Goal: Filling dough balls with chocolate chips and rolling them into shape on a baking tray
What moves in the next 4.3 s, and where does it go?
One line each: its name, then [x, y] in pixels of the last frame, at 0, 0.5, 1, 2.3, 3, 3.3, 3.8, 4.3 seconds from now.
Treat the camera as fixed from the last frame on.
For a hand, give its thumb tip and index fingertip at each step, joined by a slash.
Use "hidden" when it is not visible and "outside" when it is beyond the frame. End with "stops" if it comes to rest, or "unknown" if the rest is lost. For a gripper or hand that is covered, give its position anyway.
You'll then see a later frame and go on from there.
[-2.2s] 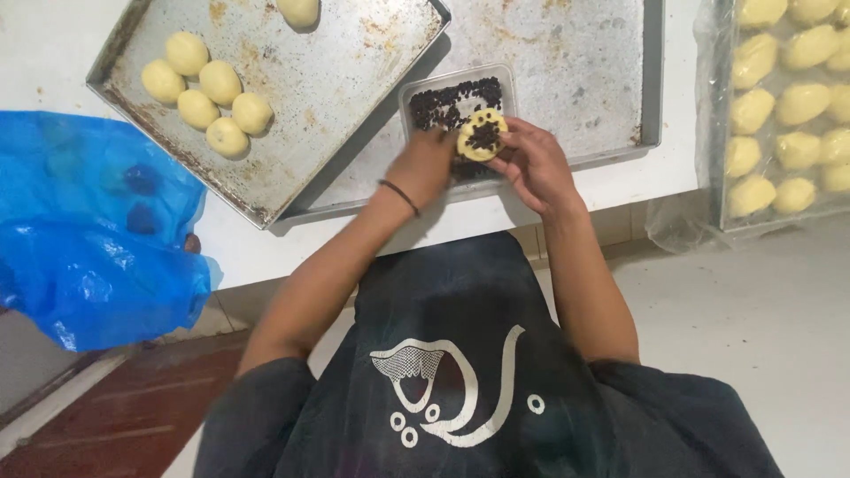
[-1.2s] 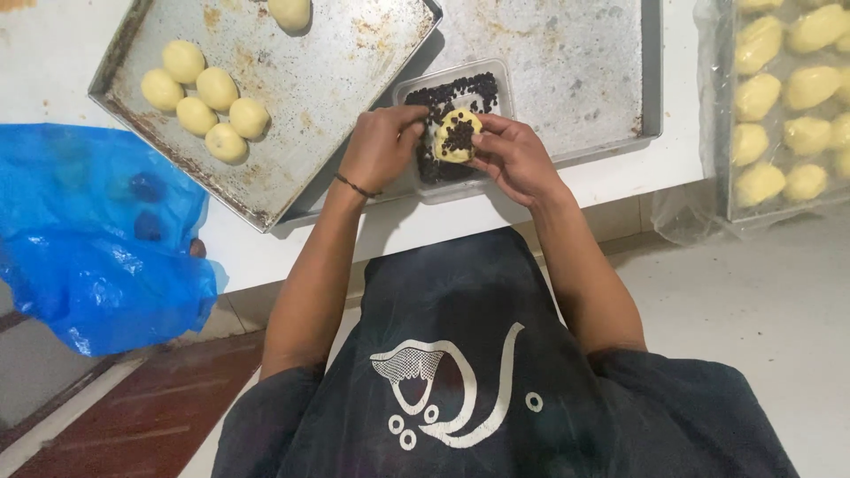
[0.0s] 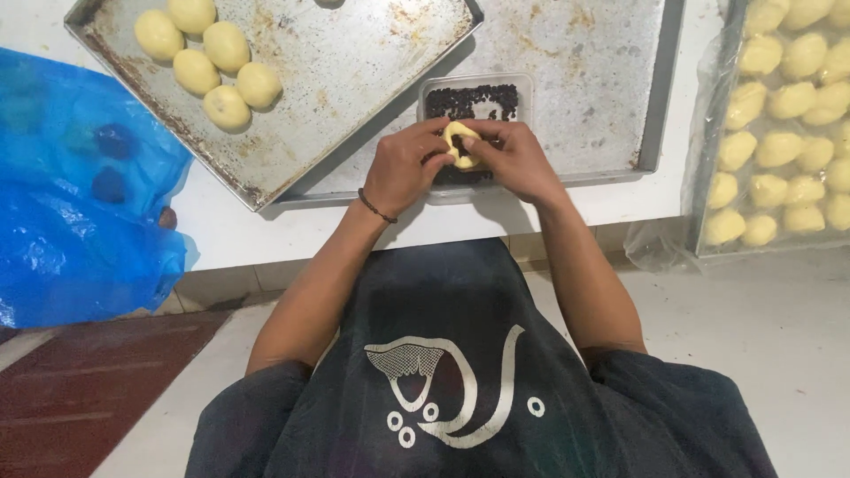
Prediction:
yellow dough ball: [461, 143] [450, 151] [462, 147] [398, 199] [388, 207] [401, 180] [376, 20] [369, 19]
left hand: [457, 154]/[448, 148] [446, 157]/[447, 152] [461, 148]/[463, 145] [381, 211]/[371, 196] [360, 216]/[368, 221] [337, 183]/[351, 184] [222, 209]/[220, 200] [231, 208]/[221, 201]
right hand: [465, 140]/[459, 121] [457, 156]/[434, 138] [469, 155]/[467, 92] [431, 236]/[414, 146] [412, 160]/[345, 146] [409, 153]/[372, 155] [361, 53]/outside [356, 46]/outside

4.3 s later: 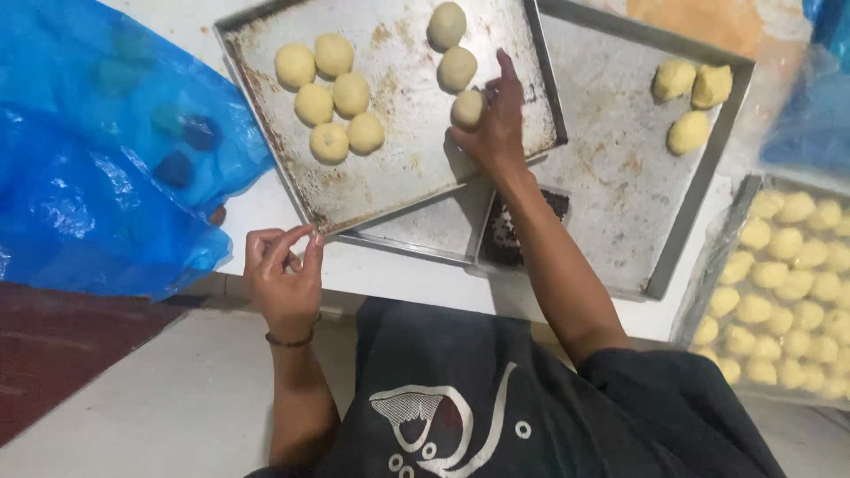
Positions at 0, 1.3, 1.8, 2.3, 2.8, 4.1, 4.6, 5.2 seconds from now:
yellow dough ball: [688, 131] [688, 131] [688, 131] [688, 131] [700, 131] [491, 263] [492, 262] [544, 263]
left hand: [318, 236]/[311, 227] [287, 237]/[283, 229] [285, 248]/[283, 242] [312, 216]/[299, 215] [325, 220]/[327, 213] [492, 272]/[496, 246] [489, 268]/[491, 261] [530, 250]/[517, 204]
right hand: [452, 127]/[503, 54] [440, 112]/[481, 80] [438, 129]/[484, 67] [434, 164]/[460, 95] [688, 143]/[723, 124] [491, 275]/[496, 261] [526, 274]/[516, 252] [549, 281]/[550, 258]

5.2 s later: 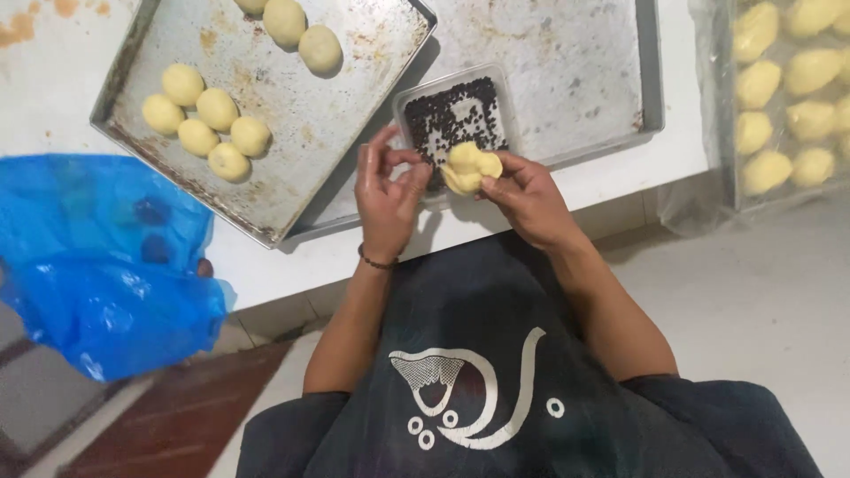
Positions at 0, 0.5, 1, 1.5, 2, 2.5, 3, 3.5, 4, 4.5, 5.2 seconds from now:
yellow dough ball: [470, 167] [497, 204] [540, 166] [523, 183] [506, 186] [547, 161] [541, 127] [508, 137] [493, 143] [509, 128] [510, 129]
left hand: [426, 164]/[393, 125] [499, 201]/[489, 186] [533, 184]/[527, 165] [470, 126]/[488, 92] [457, 163]/[459, 156] [497, 164]/[498, 153] [496, 169]/[500, 167] [509, 149]/[516, 130] [485, 146]/[491, 138] [480, 169]/[458, 134] [506, 139]/[511, 123]
right hand: [481, 183]/[475, 158] [498, 193]/[496, 184] [564, 133]/[531, 149] [523, 175]/[505, 151] [511, 175]/[493, 152] [560, 151]/[536, 139] [564, 122]/[543, 100] [521, 136]/[501, 114] [499, 141]/[485, 123] [526, 125]/[508, 106] [520, 127]/[501, 109]

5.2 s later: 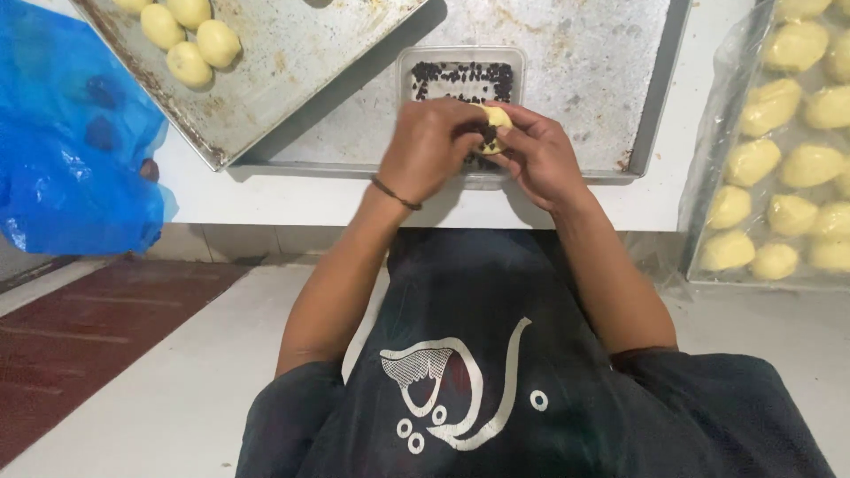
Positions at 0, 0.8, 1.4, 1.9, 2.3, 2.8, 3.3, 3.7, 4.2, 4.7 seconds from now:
yellow dough ball: [491, 129] [480, 133] [457, 122] [415, 137] [321, 153] [239, 160] [205, 182] [269, 190] [360, 202] [457, 220]
left hand: [479, 138]/[488, 122] [436, 105]/[435, 100] [444, 119]/[444, 103] [404, 151]/[410, 139] [318, 156]/[319, 155] [228, 173]/[222, 163] [202, 196]/[195, 185] [238, 248]/[251, 225] [359, 221]/[349, 206] [455, 236]/[448, 226]
right hand: [499, 130]/[489, 104] [497, 138]/[482, 110] [463, 114]/[465, 90] [414, 170]/[410, 106] [335, 159]/[324, 131] [269, 179]/[307, 109] [251, 196]/[213, 164] [276, 234]/[281, 136] [423, 235]/[389, 130] [527, 127]/[412, 100]

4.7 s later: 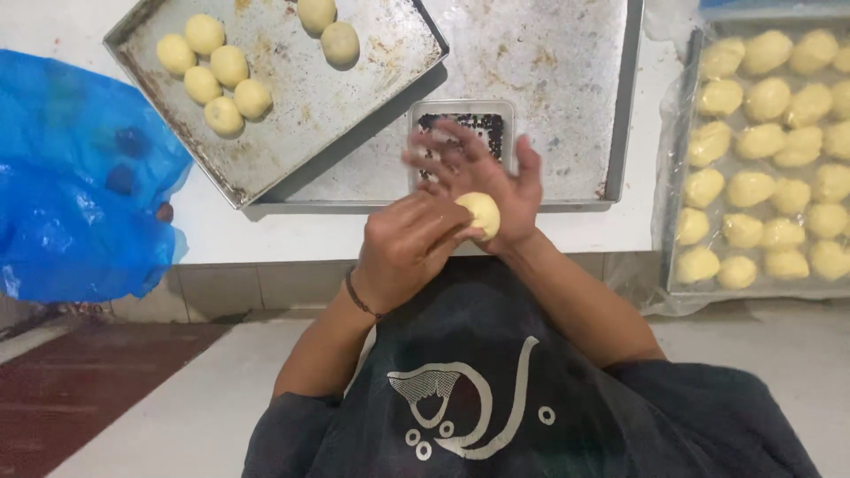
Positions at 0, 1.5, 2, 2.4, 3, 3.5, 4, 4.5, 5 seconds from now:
yellow dough ball: [477, 216] [347, 170] outside outside outside outside outside outside outside
left hand: [477, 227]/[470, 220] [323, 177]/[331, 174] [142, 74]/[140, 69] [117, 73]/[117, 69] [109, 67]/[107, 64] [114, 85]/[114, 80] [142, 176]/[140, 172] [189, 246]/[189, 245] [312, 200]/[313, 200]
right hand: [528, 140]/[435, 124] [367, 132]/[325, 140] outside outside outside outside outside outside outside

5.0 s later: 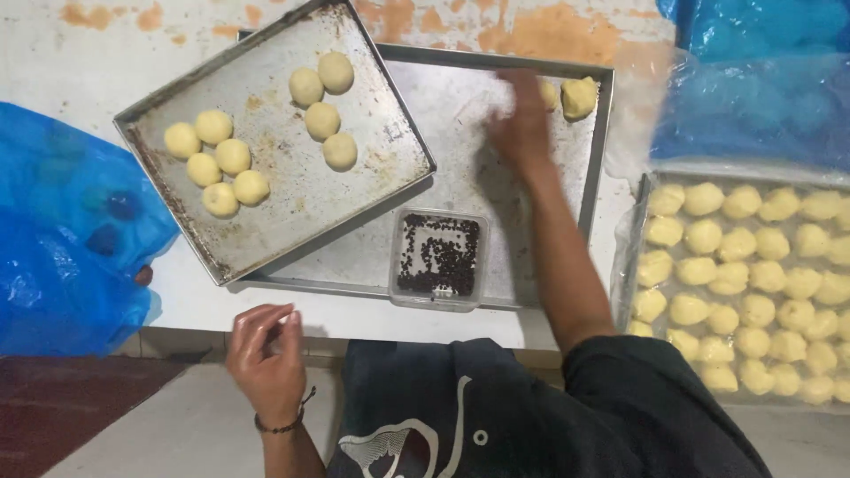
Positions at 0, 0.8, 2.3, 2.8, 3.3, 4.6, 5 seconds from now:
yellow dough ball: [546, 94] [409, 253] [378, 299] [413, 313] [428, 324] [494, 323] [477, 313]
left hand: [293, 312]/[294, 310] [391, 269]/[382, 241] [343, 322]/[357, 276] [397, 382]/[399, 293] [432, 359]/[434, 357] [444, 276]/[472, 243] [434, 282]/[447, 280]
right hand: [499, 112]/[497, 77] [383, 282]/[369, 231] [378, 313]/[392, 286] [407, 331]/[419, 313] [452, 309]/[425, 301] [526, 312]/[505, 309] [523, 314]/[485, 296]

